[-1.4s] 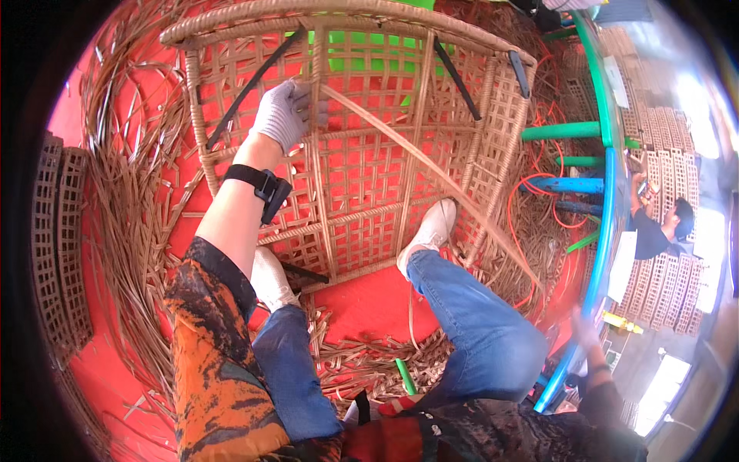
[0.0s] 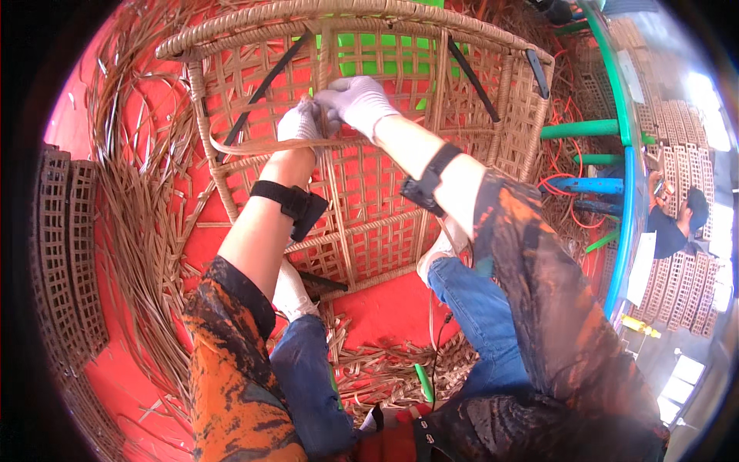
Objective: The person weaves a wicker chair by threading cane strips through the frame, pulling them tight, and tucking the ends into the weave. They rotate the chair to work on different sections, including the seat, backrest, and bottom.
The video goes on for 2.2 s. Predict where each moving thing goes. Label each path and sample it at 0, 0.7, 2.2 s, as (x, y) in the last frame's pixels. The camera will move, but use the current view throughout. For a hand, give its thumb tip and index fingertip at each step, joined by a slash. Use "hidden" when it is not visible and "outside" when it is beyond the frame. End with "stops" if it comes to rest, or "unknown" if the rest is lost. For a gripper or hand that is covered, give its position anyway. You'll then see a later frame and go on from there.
long tan cane strip: (294, 144) (309, 146) (406, 212)
right hand: (314, 100)/(320, 103) (311, 103)/(321, 101) (498, 323)/(523, 303)

